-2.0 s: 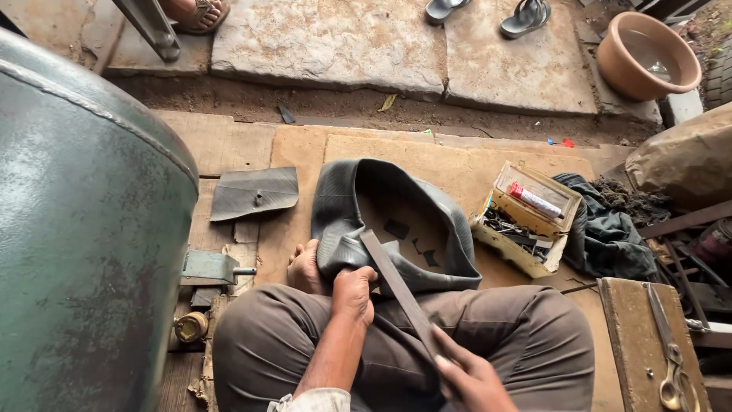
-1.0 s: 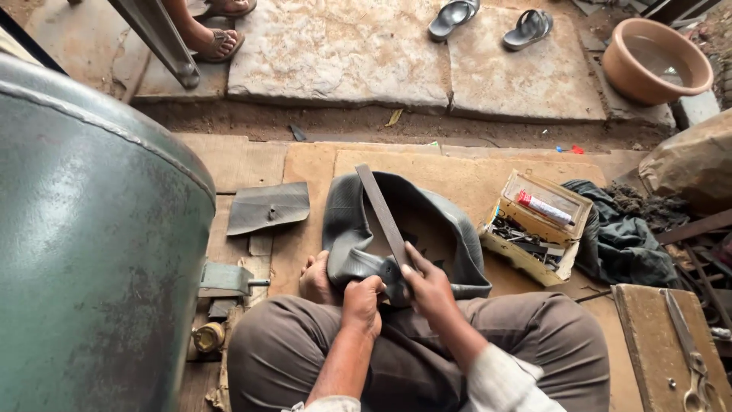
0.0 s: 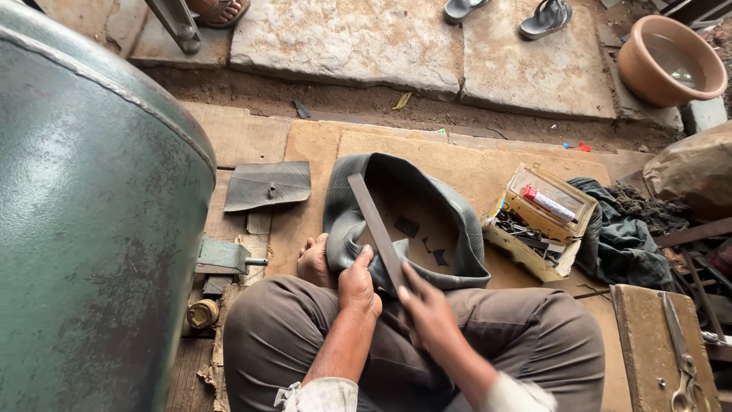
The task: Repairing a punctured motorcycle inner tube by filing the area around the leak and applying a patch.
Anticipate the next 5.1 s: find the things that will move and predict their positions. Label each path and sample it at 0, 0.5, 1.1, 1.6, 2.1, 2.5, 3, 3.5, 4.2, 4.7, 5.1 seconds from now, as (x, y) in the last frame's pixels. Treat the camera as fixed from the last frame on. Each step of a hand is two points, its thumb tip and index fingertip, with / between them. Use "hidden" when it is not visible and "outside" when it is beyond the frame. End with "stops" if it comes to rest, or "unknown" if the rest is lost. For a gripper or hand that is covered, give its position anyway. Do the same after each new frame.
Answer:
long flat metal file: (383, 243) (410, 290) (416, 299) (394, 237) (374, 222) (411, 295) (398, 247) (390, 233) (379, 231) (412, 287) (392, 228)
left hand: (366, 246)/(372, 244) (371, 247)/(374, 245) (367, 241)/(372, 240) (366, 240)/(374, 246) (362, 241)/(371, 245) (362, 243)/(374, 246) (380, 260)/(380, 257) (386, 266)/(384, 265) (384, 263)/(385, 257) (384, 260)/(378, 259) (380, 261)/(378, 256)
right hand: (402, 294)/(406, 264) (442, 358)/(439, 325) (450, 354)/(444, 321) (420, 289)/(421, 262) (394, 268)/(398, 240) (445, 349)/(440, 320) (424, 299)/(421, 273) (414, 286)/(415, 260) (401, 284)/(403, 258) (447, 348)/(442, 318) (414, 277)/(413, 253)

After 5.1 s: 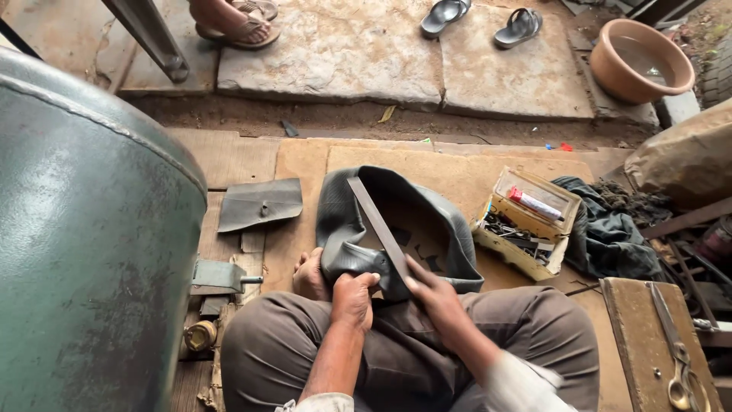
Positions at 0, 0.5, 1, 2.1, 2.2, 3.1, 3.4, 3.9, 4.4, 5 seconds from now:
long flat metal file: (387, 238) (378, 234) (407, 289) (392, 238) (409, 279) (404, 277) (393, 235) (376, 236) (409, 294) (417, 306)
left hand: (376, 272)/(375, 267) (383, 274)/(380, 268) (382, 271)/(381, 263) (378, 272)/(376, 266) (379, 271)/(376, 271) (388, 279)/(384, 274) (384, 277)/(383, 272) (382, 277)/(381, 270) (383, 277)/(382, 270) (384, 280)/(383, 282)
right hand: (410, 286)/(409, 262) (400, 282)/(401, 257) (446, 343)/(439, 317) (419, 285)/(415, 261) (444, 324)/(437, 300) (431, 328)/(426, 301) (412, 283)/(412, 257) (401, 284)/(401, 258) (442, 346)/(435, 319) (447, 342)/(445, 315)

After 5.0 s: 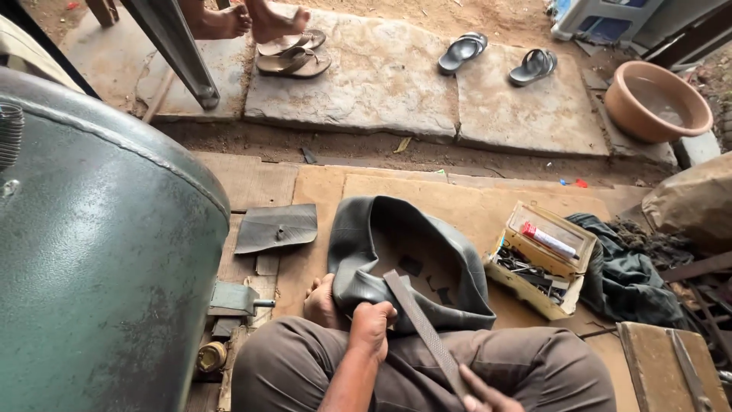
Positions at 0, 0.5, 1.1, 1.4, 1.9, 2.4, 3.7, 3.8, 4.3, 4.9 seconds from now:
grey rubber inner tube: (407, 264) (409, 262) (410, 260) (415, 257) (412, 248) (412, 248) (405, 255) (404, 253) (402, 257) (410, 262)
long flat metal file: (426, 334) (418, 273) (394, 258) (438, 277) (438, 269) (435, 267) (437, 351) (425, 329) (426, 302) (419, 279)
left hand: (393, 307)/(392, 309) (391, 309)/(390, 309) (387, 307)/(388, 310) (387, 297)/(392, 302) (371, 275)/(383, 286) (373, 272)/(357, 270) (397, 310)/(393, 306) (396, 308)/(394, 305) (398, 308)/(393, 308) (396, 312)/(394, 312)
right hand: (456, 373)/(453, 345) (436, 318)/(436, 295) (416, 299)/(416, 281) (439, 300)/(435, 306) (436, 298)/(446, 317) (435, 291)/(453, 316) (486, 404)/(481, 382) (467, 387)/(460, 363) (459, 351)/(453, 328) (441, 323)/(439, 301)

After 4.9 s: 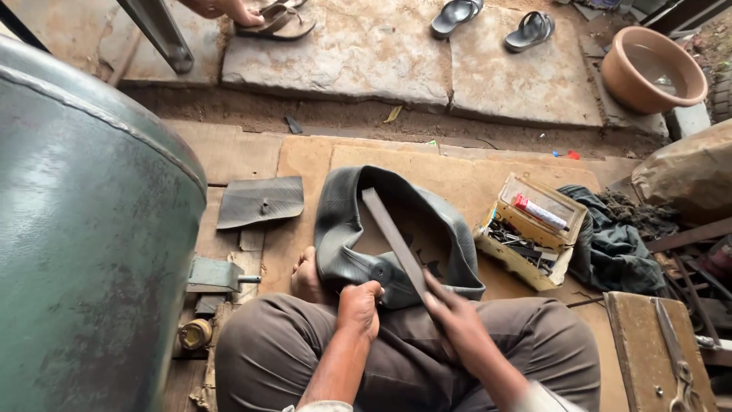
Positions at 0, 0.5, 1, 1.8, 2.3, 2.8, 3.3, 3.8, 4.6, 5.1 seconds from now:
long flat metal file: (404, 255) (375, 229) (394, 275) (396, 284) (416, 311) (386, 248) (376, 244) (421, 243) (418, 249) (418, 249)
left hand: (381, 288)/(379, 289) (380, 285)/(381, 285) (383, 284)/(381, 286) (364, 258)/(363, 265) (358, 257)/(359, 263) (357, 256)/(356, 255) (362, 257)/(363, 253) (358, 254)/(365, 259) (312, 73)/(317, 82) (302, 199)/(290, 203)
right hand: (426, 299)/(424, 277) (395, 270)/(397, 251) (419, 319)/(418, 294) (426, 329)/(422, 307) (453, 373)/(448, 342) (404, 294)/(407, 270) (397, 285)/(398, 263) (427, 277)/(437, 260) (466, 234)/(460, 234) (467, 226)/(463, 225)

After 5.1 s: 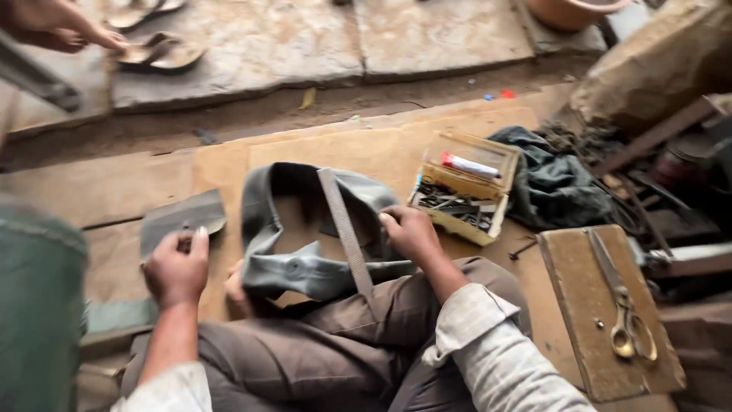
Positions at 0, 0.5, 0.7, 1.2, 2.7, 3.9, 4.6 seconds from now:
small round repair patch: hidden hidden hidden hidden (328, 244) (300, 265) (299, 265)
left hand: (200, 230)/(191, 237) (222, 237)/(202, 231) (222, 238)/(201, 233) (225, 236)/(207, 232) (287, 235)/(282, 223) (290, 298)/(289, 253) (292, 266)/(282, 240)
right hand: (384, 217)/(383, 215) (485, 193)/(483, 200) (483, 190)/(482, 193) (487, 221)/(491, 216) (336, 245)/(330, 241) (306, 260)/(304, 259) (303, 260)/(303, 258)

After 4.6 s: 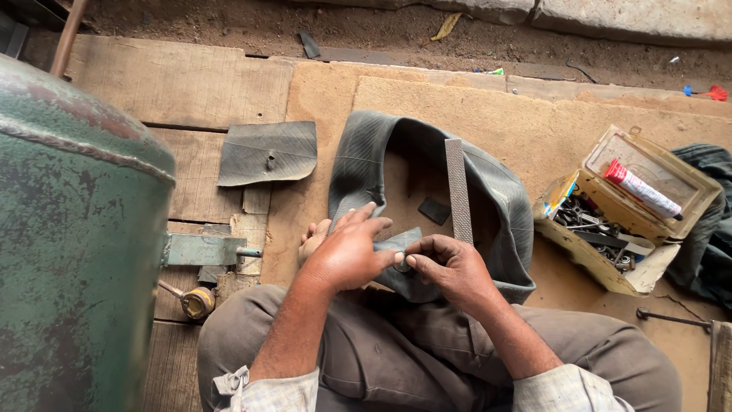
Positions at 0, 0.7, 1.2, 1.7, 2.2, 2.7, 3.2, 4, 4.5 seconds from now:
grey rubber inner tube: (429, 207) (428, 209) (436, 211) (436, 221) (436, 223) (433, 220) stops
left hand: (397, 263)/(388, 223) (395, 266)/(382, 220) (372, 202)/(359, 180) (382, 277)/(378, 275) (383, 255)/(384, 252) (392, 261)/(389, 253) (393, 261)/(391, 257) (375, 250)/(385, 253) (373, 250)/(384, 252)
right hand: (410, 259)/(407, 253) (411, 267)/(411, 259) (407, 268)/(406, 260) (423, 293)/(410, 277) (420, 302)/(406, 279) (424, 290)/(415, 267) (422, 310)/(400, 281) (423, 303)/(401, 273) (421, 303)/(400, 273)

